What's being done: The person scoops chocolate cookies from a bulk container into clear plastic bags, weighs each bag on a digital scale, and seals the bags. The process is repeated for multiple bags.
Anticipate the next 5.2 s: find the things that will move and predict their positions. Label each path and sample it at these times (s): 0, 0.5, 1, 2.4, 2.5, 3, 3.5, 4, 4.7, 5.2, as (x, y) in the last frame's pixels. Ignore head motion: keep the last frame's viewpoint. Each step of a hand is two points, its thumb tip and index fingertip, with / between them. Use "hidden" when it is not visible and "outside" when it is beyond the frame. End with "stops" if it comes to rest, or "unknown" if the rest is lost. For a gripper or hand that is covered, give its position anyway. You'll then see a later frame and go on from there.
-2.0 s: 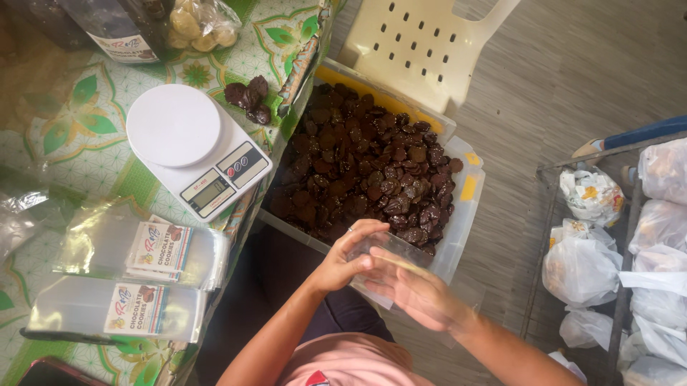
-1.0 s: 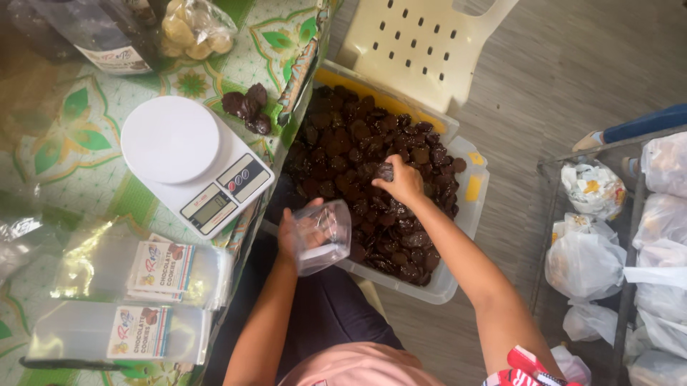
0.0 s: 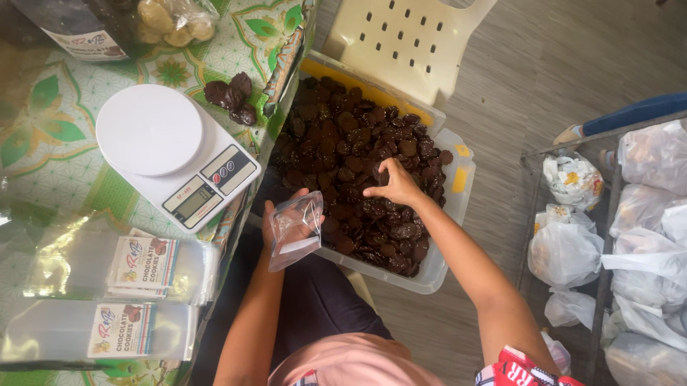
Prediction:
right hand: (369, 193)/(381, 173) (369, 187)/(363, 172) (363, 191)/(358, 183) (363, 197)/(363, 181) (361, 192)/(364, 178) (340, 152)/(331, 134) (337, 183)/(336, 164) (370, 160)/(363, 145) (344, 160)/(340, 143) (355, 177)/(350, 153)

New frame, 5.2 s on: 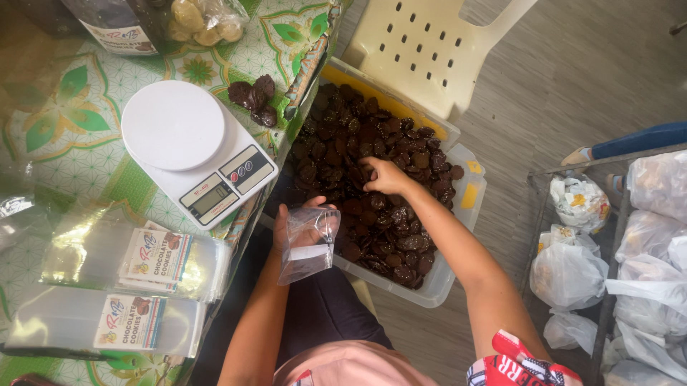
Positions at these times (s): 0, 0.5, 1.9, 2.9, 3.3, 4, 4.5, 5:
clear plastic bag with label: (309, 243) (311, 244) (301, 246) (306, 248) (334, 209) (339, 180) (355, 181) (319, 193)
handful of chocolate cookies: hidden hidden hidden hidden hidden (377, 158) (353, 181) (321, 193)
left hand: (279, 204)/(321, 200) (278, 205)/(322, 200) (274, 206)/(318, 199) (274, 208)/(317, 202) (289, 186)/(328, 183) (293, 174)/(325, 174) (312, 168)/(347, 169) (278, 177)/(320, 170)
right hand: (366, 186)/(363, 163) (356, 196)/(356, 172) (341, 177)/(339, 156) (326, 199)/(316, 176) (328, 190)/(327, 182) (372, 172)/(373, 140) (360, 193)/(356, 158) (354, 234)/(342, 189)

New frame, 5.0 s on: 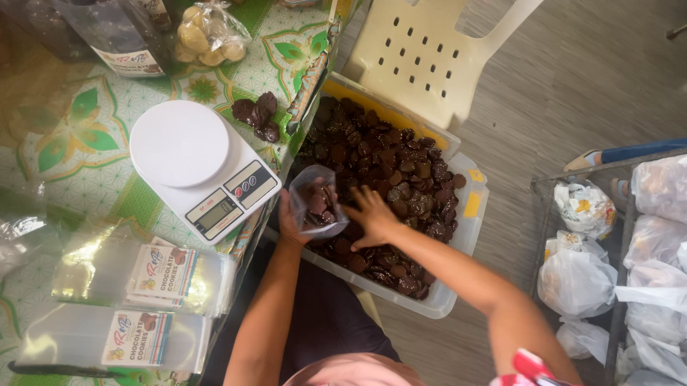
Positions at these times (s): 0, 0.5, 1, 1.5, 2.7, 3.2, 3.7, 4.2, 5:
clear plastic bag with label: (318, 202) (324, 215) (328, 222) (337, 193) (351, 189) (308, 214) (315, 218) (339, 188) (373, 207)
handful of chocolate cookies: hidden hidden hidden (390, 162) (350, 199) (307, 211) (316, 210) (326, 199) hidden
handful of chocolate cookies: hidden hidden hidden hidden hidden hidden hidden (398, 170) (371, 209)
left hand: (277, 186)/(319, 179) (280, 189)/(316, 186) (286, 193)/(328, 186) (290, 183)/(323, 178) (305, 176)/(342, 171) (272, 195)/(313, 180) (274, 197)/(314, 188) (294, 185)/(319, 178) (320, 191)/(357, 183)
right hand: (353, 242)/(341, 197) (341, 205)/(346, 190) (345, 211)/(346, 208) (386, 179)/(381, 148) (386, 174)/(400, 105) (312, 195)/(313, 162) (344, 209)/(335, 192) (387, 168)/(392, 156) (395, 216)/(368, 191)

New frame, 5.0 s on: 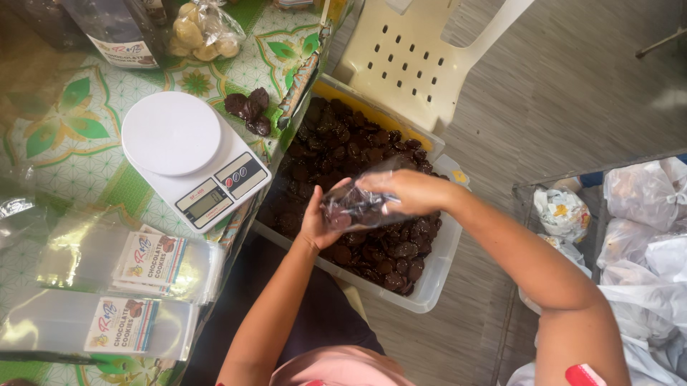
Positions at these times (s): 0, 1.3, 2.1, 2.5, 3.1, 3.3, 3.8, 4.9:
clear plastic bag with label: (365, 200) (385, 274) (403, 275) (397, 273) (417, 270) (400, 261) (408, 278) (422, 279)
left hand: (313, 184)/(349, 179) (344, 234)/(373, 235) (349, 255)/(375, 228) (344, 235)/(380, 236) (355, 256)/(385, 230) (357, 239)/(384, 236) (355, 236)/(388, 242) (370, 245)/(393, 244)
right hand: (386, 209)/(360, 184) (404, 286)/(373, 264) (415, 265)/(401, 244) (415, 267)/(394, 253) (420, 276)/(410, 265) (438, 269)/(417, 259) (432, 277)/(439, 272) (411, 285)/(412, 285)

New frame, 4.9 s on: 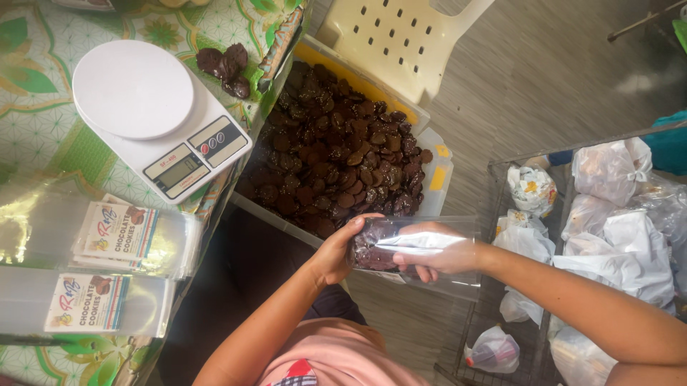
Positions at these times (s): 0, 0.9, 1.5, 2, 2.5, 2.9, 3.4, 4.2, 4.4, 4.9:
clear plastic bag with label: (411, 252) (413, 245) (416, 247) (388, 244) (386, 242) (391, 245) (389, 260) (396, 255) (402, 236) (410, 240)
left hand: (360, 217)/(383, 216) (361, 212)/(383, 213) (354, 210)/(380, 207) (358, 202)/(392, 226) (359, 202)/(388, 227) (363, 203)/(395, 226) (361, 198)/(396, 234) (365, 197)/(399, 237) (338, 190)/(382, 191) (379, 221)/(392, 224)
right hand: (400, 257)/(400, 258) (415, 245)/(399, 234) (389, 264)/(388, 265) (413, 269)/(398, 243) (401, 261)/(408, 256) (413, 247)/(392, 232) (403, 266)/(403, 259) (410, 259)/(400, 244) (406, 241)/(415, 231) (422, 238)/(419, 241)

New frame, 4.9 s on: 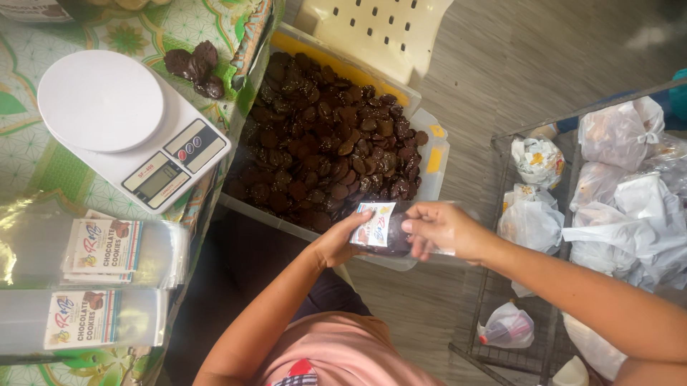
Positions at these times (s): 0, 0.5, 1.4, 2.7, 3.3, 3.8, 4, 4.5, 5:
clear plastic bag with label: (399, 229) (386, 234) (402, 244) (396, 252) (371, 242) (373, 242) (378, 247) (355, 234) (312, 236)
left hand: (366, 213)/(382, 215) (350, 249)/(369, 207) (367, 223)/(381, 202) (360, 220)/(383, 215) (343, 207)/(378, 225) (355, 206)/(385, 228) (360, 209)/(389, 231) (319, 192)/(360, 205) (268, 190)/(332, 189)
right hand: (409, 227)/(407, 230) (397, 238)/(403, 242) (388, 239)/(392, 252) (373, 254)/(385, 262) (385, 256)/(394, 243) (380, 252)/(386, 253) (373, 260)/(382, 262) (384, 277)/(374, 236) (333, 284)/(336, 270)

